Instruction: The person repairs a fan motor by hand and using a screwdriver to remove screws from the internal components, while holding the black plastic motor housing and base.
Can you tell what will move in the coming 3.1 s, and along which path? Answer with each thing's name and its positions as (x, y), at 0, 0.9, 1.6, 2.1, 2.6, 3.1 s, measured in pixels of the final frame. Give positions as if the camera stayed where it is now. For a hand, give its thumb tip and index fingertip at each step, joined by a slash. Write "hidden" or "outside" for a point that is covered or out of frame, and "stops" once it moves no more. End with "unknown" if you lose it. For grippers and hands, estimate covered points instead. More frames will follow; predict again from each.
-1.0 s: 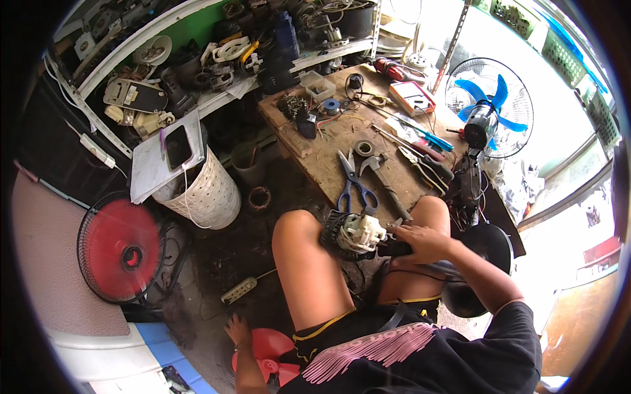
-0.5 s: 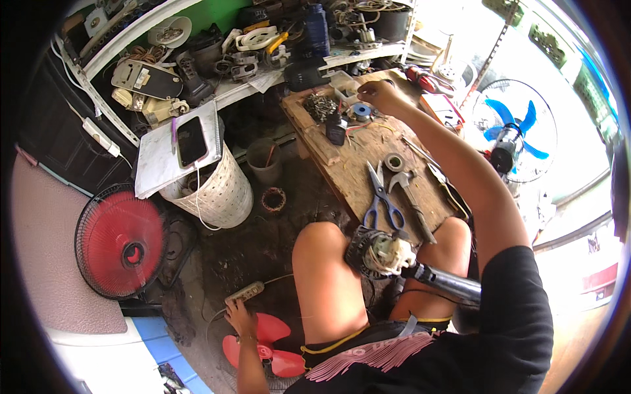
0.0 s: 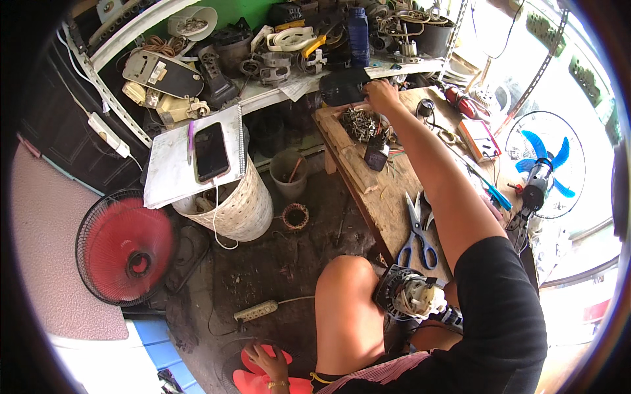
black plastic motor housing cover: (344, 87) (505, 259) (453, 345) (423, 346) (429, 338) (431, 339)
left hand: (274, 350)/(261, 341) (420, 237)/(447, 213) (376, 308)/(368, 292) (364, 280)/(365, 267) (401, 323)/(397, 318) (407, 314)/(403, 304)
right hand: (370, 98)/(364, 90) (550, 293)/(562, 197) (466, 305)/(467, 247) (430, 319)/(425, 275) (435, 314)/(426, 277) (435, 318)/(428, 286)

